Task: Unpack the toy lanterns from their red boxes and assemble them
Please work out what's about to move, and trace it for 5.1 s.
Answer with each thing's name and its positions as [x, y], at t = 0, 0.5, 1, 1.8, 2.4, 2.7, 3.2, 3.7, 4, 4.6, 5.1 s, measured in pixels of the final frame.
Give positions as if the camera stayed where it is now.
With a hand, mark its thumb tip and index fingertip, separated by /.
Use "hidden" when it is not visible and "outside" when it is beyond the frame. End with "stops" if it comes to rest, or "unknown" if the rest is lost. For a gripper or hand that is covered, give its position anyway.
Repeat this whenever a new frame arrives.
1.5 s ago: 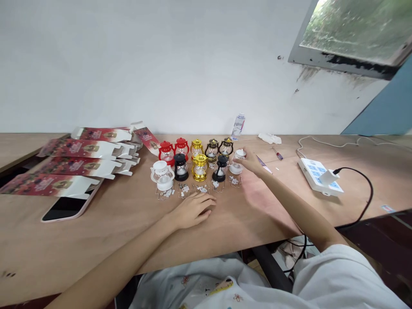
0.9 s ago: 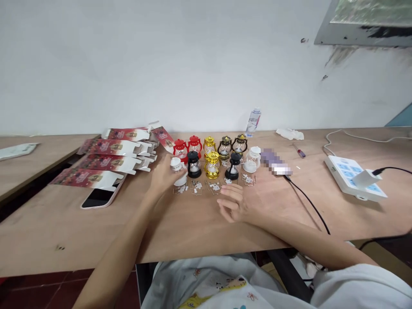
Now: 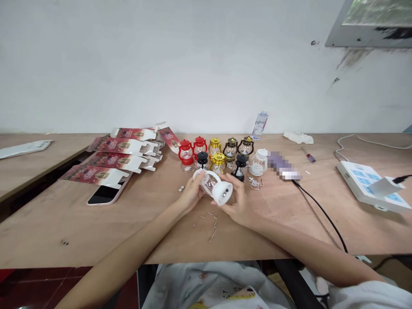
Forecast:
white toy lantern: [214, 186] [225, 194] [217, 197] [214, 200] [216, 200] [216, 199] [215, 196] [209, 178] [215, 183] [219, 183] [228, 175]
left hand: [206, 169]/[210, 177] [187, 180]/[185, 176] [183, 186]/[184, 188] [215, 194]/[218, 197] [215, 199]/[220, 201] [213, 196]/[218, 197] [221, 216]/[226, 187] [212, 191]/[199, 177] [218, 195]/[211, 188] [218, 198]/[217, 190] [222, 190]/[214, 177]
right hand: [212, 204]/[225, 177] [215, 206]/[217, 186] [213, 209]/[212, 189] [212, 211]/[211, 189] [211, 212]/[211, 189] [212, 211]/[212, 188] [214, 205]/[215, 187] [218, 196]/[227, 169] [224, 185]/[226, 172] [234, 173]/[220, 175] [229, 182]/[241, 160]

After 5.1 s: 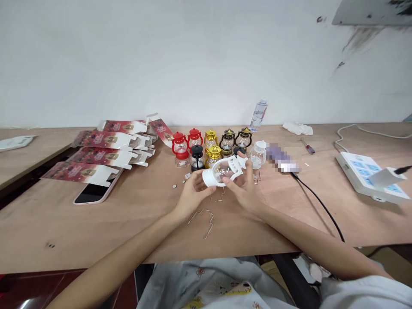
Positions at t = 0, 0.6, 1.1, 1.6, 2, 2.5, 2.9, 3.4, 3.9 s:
white toy lantern: [224, 170] [217, 183] [227, 172] [220, 182] [216, 182] stops
left hand: [218, 186]/[210, 173] [202, 173]/[211, 175] [206, 182]/[210, 174] [199, 176]/[199, 164] [200, 171]/[195, 168] [208, 186]/[212, 186] [210, 184]/[214, 185] [188, 166]/[186, 165] [175, 185]/[170, 187]
right hand: [225, 178]/[238, 153] [215, 195]/[222, 174] [224, 184]/[242, 160] [228, 181]/[227, 168] [226, 173]/[223, 172] [222, 175]/[217, 176] stops

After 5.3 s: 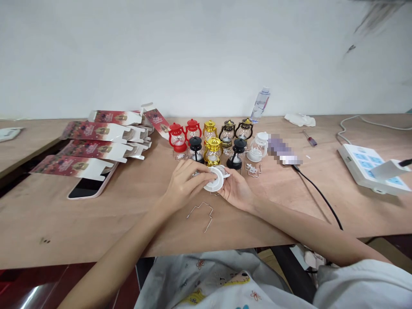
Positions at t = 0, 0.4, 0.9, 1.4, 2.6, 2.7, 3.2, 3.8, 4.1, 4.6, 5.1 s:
left hand: [210, 178]/[214, 177] [202, 170]/[207, 166] [181, 174]/[183, 174] [180, 175]/[178, 174] [189, 163]/[189, 163] [189, 163]/[189, 163] [188, 162]/[188, 162] [188, 161]/[189, 159] [193, 161]/[190, 158] [210, 182]/[211, 181] [210, 180]/[213, 180]

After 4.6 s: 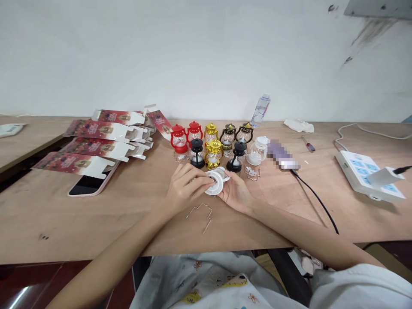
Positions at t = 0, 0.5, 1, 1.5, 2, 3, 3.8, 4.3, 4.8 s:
small white battery cover: hidden hidden hidden hidden hidden [184, 177] [195, 164] [208, 181] [211, 180]
left hand: [211, 183]/[212, 182] [210, 181]/[213, 181] [207, 180]/[213, 180] [207, 181]/[220, 180] [186, 167]/[195, 160] [186, 169]/[184, 171] [196, 166]/[195, 161] [206, 187]/[211, 185] [208, 184]/[212, 181]

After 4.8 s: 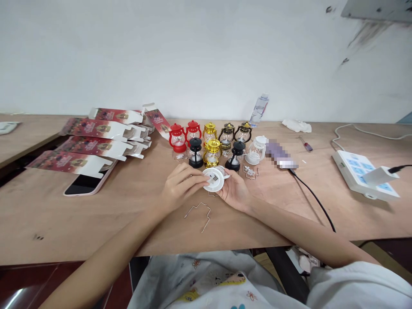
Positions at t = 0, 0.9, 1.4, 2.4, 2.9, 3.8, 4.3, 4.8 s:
left hand: [207, 183]/[211, 180] [206, 185]/[214, 185] [207, 186]/[217, 186] [213, 180]/[207, 167] [216, 186]/[209, 174] [182, 178]/[182, 179] [181, 177]/[182, 182] [179, 183]/[180, 185]

